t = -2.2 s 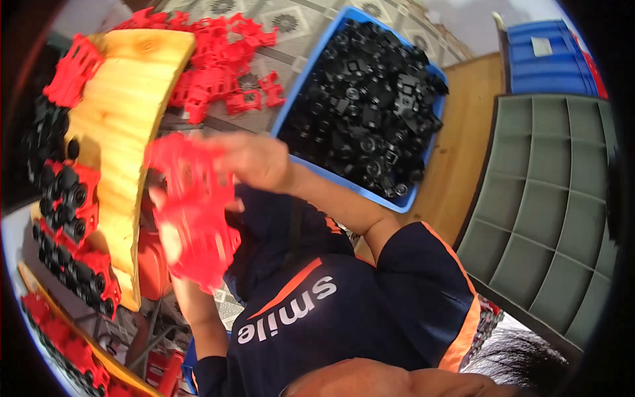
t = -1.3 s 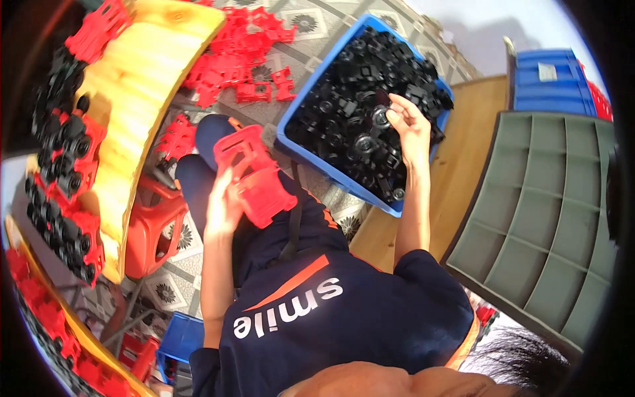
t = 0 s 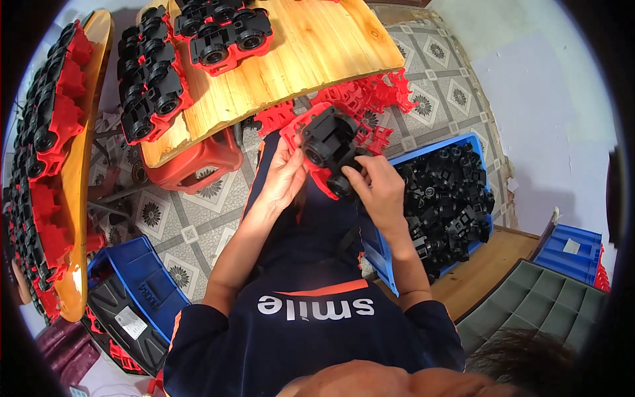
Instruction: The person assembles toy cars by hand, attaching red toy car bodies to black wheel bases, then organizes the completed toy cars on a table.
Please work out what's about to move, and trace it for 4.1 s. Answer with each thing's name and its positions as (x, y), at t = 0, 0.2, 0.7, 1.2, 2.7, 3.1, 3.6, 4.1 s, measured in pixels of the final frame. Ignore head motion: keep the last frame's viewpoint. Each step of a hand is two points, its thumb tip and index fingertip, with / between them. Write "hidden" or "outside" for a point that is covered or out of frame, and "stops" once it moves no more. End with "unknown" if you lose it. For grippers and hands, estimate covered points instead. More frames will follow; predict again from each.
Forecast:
red toy car body: (308, 149) (306, 149) (299, 130) (263, 109) (234, 83) stops
black wheel base: (333, 149) (333, 149) (314, 145) (256, 90) (237, 64) stops
red toy car body: outside outside outside outside (379, 83) (311, 211) (326, 185) (318, 173)
black wheel base: hidden hidden hidden hidden hidden hidden (421, 189) (343, 167)
red toy car body: hidden hidden hidden outside (339, 17) (330, 32) stops
left hand: (299, 147)/(300, 121) (303, 150)/(304, 119) (282, 135)/(291, 116) (221, 114)/(215, 107) (366, 25)/outside (315, 188)/(327, 177) (312, 156)/(325, 159) (312, 148)/(322, 144)
right hand: (347, 171)/(361, 161) (344, 171)/(354, 163) (339, 169)/(364, 141) (289, 78)/(293, 65) (403, 97)/(405, 89) (367, 186)/(367, 182) (434, 197)/(442, 191) (358, 201)/(364, 191)

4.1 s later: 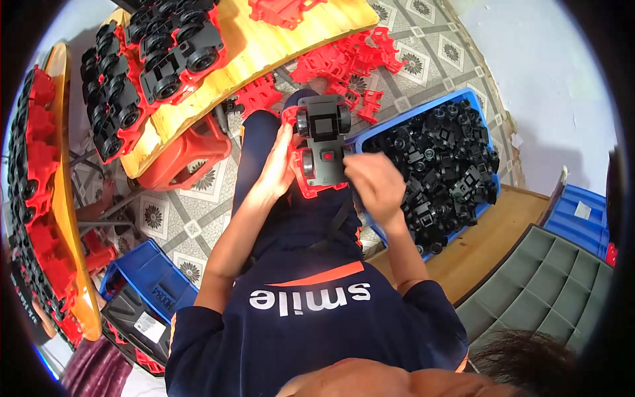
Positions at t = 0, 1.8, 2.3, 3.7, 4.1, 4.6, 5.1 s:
red toy car body: (300, 151) (268, 103) outside outside stops
black wheel base: (323, 141) (295, 130) outside outside stops
red toy car body: (283, 8) (283, 8) outside (285, 157) (277, 154) (304, 134) (331, 131)
black wheel base: hidden hidden hidden (390, 186) (390, 186) (389, 185) (402, 140)
left hand: (287, 126)/(300, 119) (272, 120)/(266, 87) outside (261, 153)/(294, 158) (244, 139)/(285, 146) (275, 122)/(302, 128) (309, 125)/(308, 105)
right hand: (340, 178)/(343, 167) (327, 154)/(319, 104) (292, 30)/outside (412, 164)/(411, 157) (387, 193)/(392, 182) (392, 195)/(392, 190) (403, 165)/(411, 151)

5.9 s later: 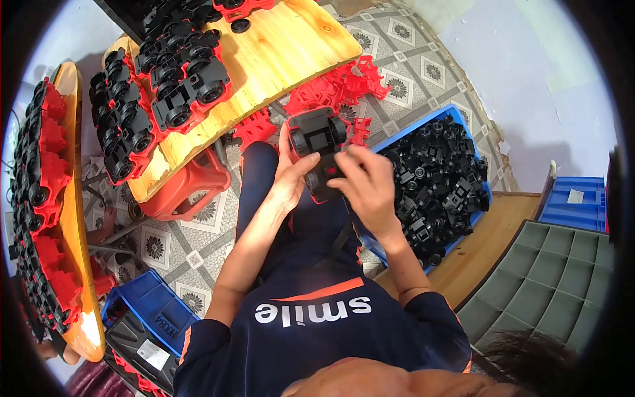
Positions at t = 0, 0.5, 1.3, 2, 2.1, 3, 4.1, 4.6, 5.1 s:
red toy car body: (303, 154) (338, 62) (258, 29) stops
black wheel base: (321, 152) (355, 51) (254, 14) stops
red toy car body: (342, 125) (342, 125) (342, 125) (342, 125) (342, 125) (332, 134) (304, 169) (267, 202) (248, 180)
black wheel base: hidden hidden hidden hidden hidden hidden (396, 178) (322, 167) (286, 156)
left hand: (317, 153)/(302, 123) (303, 65)/(275, 48) (268, 39)/(232, 43) (312, 138)/(302, 113) (311, 150)/(303, 127) (311, 171)/(309, 152) (287, 144)/(303, 142) (257, 165)/(289, 162) (218, 168)/(257, 151)
right hand: (340, 178)/(348, 153) (377, 75)/(376, 63) (284, 3)/(279, 9) (389, 209)/(404, 196) (390, 204)/(404, 191) (346, 129)/(348, 129) (396, 182)/(400, 178) (331, 157)/(331, 150) (299, 171)/(294, 154)

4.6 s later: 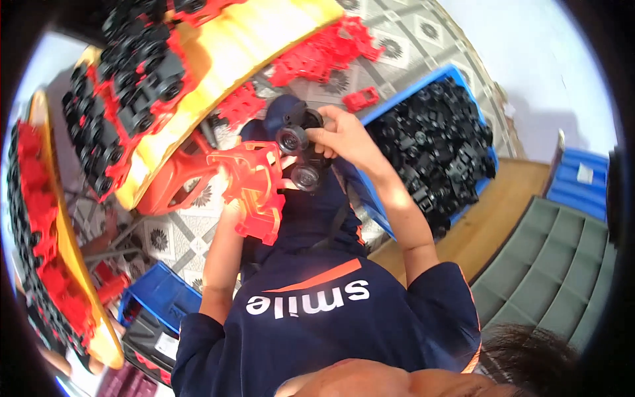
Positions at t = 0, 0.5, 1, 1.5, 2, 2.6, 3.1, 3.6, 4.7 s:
red toy car body: (252, 189) (220, 174) (234, 167) (234, 163) (243, 158) (243, 135) (287, 109) (271, 43) (227, 30)
black wheel base: (303, 147) (259, 141) (260, 156) (256, 154) (262, 151) (245, 137) (282, 126) (265, 27) (221, 12)
left hand: (233, 154)/(267, 145) (194, 164)/(231, 138) (221, 141)/(253, 128) (224, 152)/(236, 120) (257, 146)/(237, 118) (241, 137)/(225, 124) (245, 122)/(253, 108) (272, 119)/(243, 93) (302, 142)/(299, 125)
right hand: (310, 136)/(311, 126) (279, 154)/(271, 136) (285, 179)/(268, 170) (276, 178)/(262, 166) (260, 165)/(255, 138) (264, 42)/(273, 9) (319, 128)/(316, 101) (304, 19)/(299, 16) (389, 148)/(393, 143)

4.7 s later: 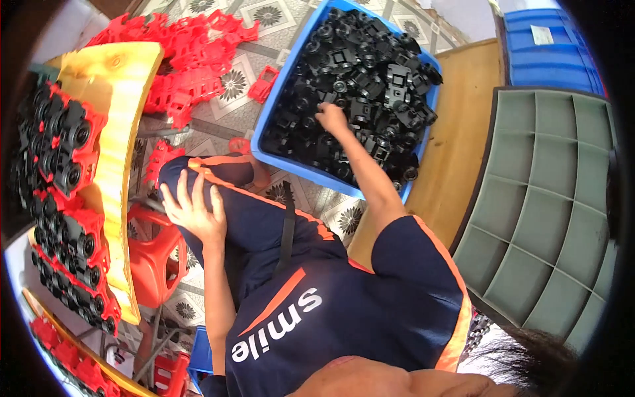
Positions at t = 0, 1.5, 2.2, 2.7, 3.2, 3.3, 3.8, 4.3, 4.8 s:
black wheel base: (319, 111) (253, 149) (219, 109) (244, 139) (227, 130) (230, 123) (189, 217) (190, 219) (181, 229)
red toy car body: hidden hidden hidden hidden (154, 175) (155, 183) (191, 214) (182, 238) (175, 243)
left hand: (215, 185)/(202, 172) (226, 151)/(234, 132) (190, 119)/(175, 116) (196, 115)/(185, 109) (166, 189)/(146, 177) (168, 200)/(147, 188) (156, 222)/(153, 202) (161, 222)/(156, 200) (151, 238)/(147, 199)
right hand: (320, 115)/(322, 108) (260, 149)/(246, 133) (229, 94)/(220, 98) (266, 138)/(251, 143) (247, 143)/(235, 137) (247, 140)/(236, 130) (226, 227)/(202, 224) (222, 242)/(199, 242) (208, 241)/(185, 239)

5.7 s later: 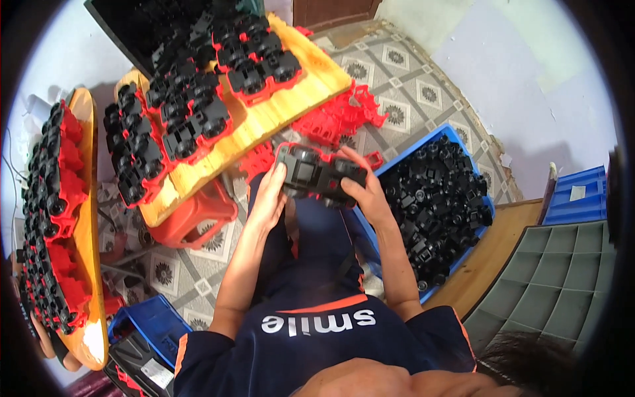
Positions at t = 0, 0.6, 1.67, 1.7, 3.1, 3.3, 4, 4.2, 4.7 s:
black wheel base: (320, 176) (360, 84) (318, 26) (319, 25) (262, 13) stops
red toy car body: (322, 161) (350, 94) (316, 41) (316, 40) (264, 26) stops
black wheel base: hidden hidden hidden hidden hidden hidden (409, 233) (412, 234) (365, 183)
left hand: (279, 161)/(295, 157) (290, 161)/(276, 139) (298, 37)/(287, 20) (294, 40)/(283, 24) (315, 99)/(317, 60) (324, 166)/(323, 134) (329, 197)/(330, 190) (330, 195)/(331, 188) (332, 155)/(367, 165)
right hand: (341, 181)/(343, 151) (382, 96)/(382, 92) (341, 27)/(340, 32) (340, 26)/(340, 30) (285, 8)/(282, 13) (303, 24)/(298, 29) (400, 241)/(405, 227) (416, 232)/(424, 227) (376, 215)/(382, 204)

